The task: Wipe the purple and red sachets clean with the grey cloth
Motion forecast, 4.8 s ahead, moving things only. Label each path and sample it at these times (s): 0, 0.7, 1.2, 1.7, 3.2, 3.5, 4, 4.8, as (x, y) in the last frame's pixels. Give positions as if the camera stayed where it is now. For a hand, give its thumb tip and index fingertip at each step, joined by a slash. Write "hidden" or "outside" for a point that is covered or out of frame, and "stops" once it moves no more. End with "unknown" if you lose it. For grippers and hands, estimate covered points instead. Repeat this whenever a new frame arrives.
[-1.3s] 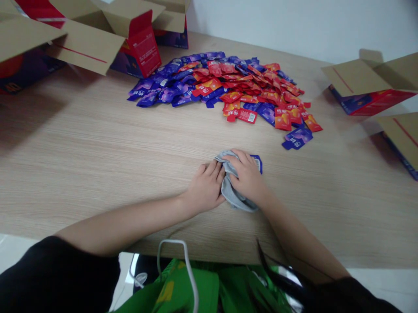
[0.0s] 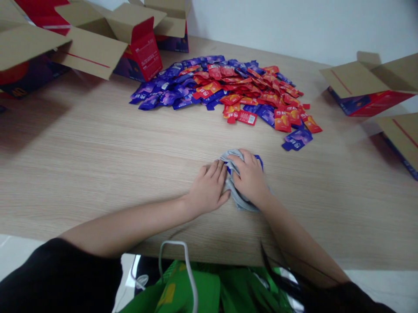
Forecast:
grey cloth: (240, 182) (255, 171) (246, 184) (270, 185) (248, 184) (261, 188) (247, 183) (261, 178)
purple sachet: (244, 165) (240, 163) (235, 166) (244, 164) (235, 166) (244, 164) (252, 161) (244, 164)
right hand: (237, 170)/(228, 158) (259, 159)/(251, 144) (242, 169)/(233, 158) (272, 163)/(264, 153) (245, 170)/(234, 158) (264, 167)/(260, 158) (238, 170)/(228, 158) (266, 157)/(260, 145)

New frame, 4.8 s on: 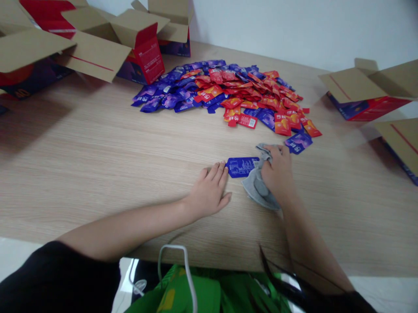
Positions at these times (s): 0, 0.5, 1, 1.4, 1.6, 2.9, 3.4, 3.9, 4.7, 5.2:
grey cloth: (261, 181) (248, 186) (260, 181) (247, 192) (261, 191) (258, 138) (271, 148) (250, 190) (235, 187) (235, 189)
purple sachet: (244, 167) (237, 168) (239, 167) (240, 165) (243, 165) (250, 120) (255, 121) stops
red sachet: (233, 114) (233, 114) (233, 114) (233, 114) (233, 114) hidden (243, 147) (235, 166) (241, 165) (243, 165)
right hand: (266, 160)/(260, 148) (245, 170)/(238, 158) (265, 161)/(258, 150) (244, 175)/(234, 164) (263, 169)/(257, 157) (262, 122)/(263, 113) (272, 124)/(263, 115) (245, 167)/(238, 156) (217, 173)/(213, 159) (219, 173)/(214, 158)

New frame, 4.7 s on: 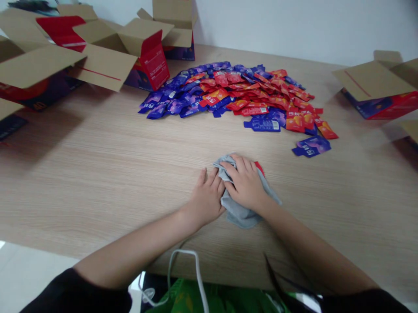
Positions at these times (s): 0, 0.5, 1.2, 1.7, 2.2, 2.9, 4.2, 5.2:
grey cloth: (244, 196) (243, 197) (245, 197) (245, 198) (246, 199) (247, 198) (254, 201) (255, 201)
red sachet: (250, 172) (252, 172) (256, 178) (256, 179) (255, 179) (248, 179) (243, 179) (244, 180)
right hand: (224, 180)/(220, 165) (226, 180)/(221, 164) (237, 178)/(226, 164) (226, 181)/(223, 166) (232, 180)/(225, 166) (236, 181)/(229, 165) (248, 181)/(242, 165) (255, 173)/(245, 163)

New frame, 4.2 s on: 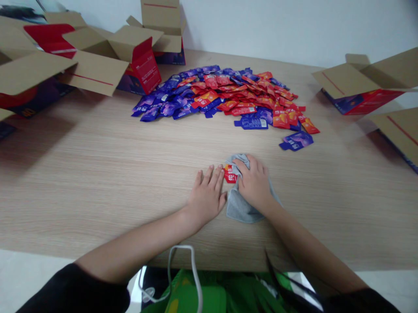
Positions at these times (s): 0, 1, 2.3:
grey cloth: (248, 194) (248, 193) (249, 203)
right hand: (241, 176)/(235, 161) (246, 167)/(237, 159) (247, 170)/(241, 163)

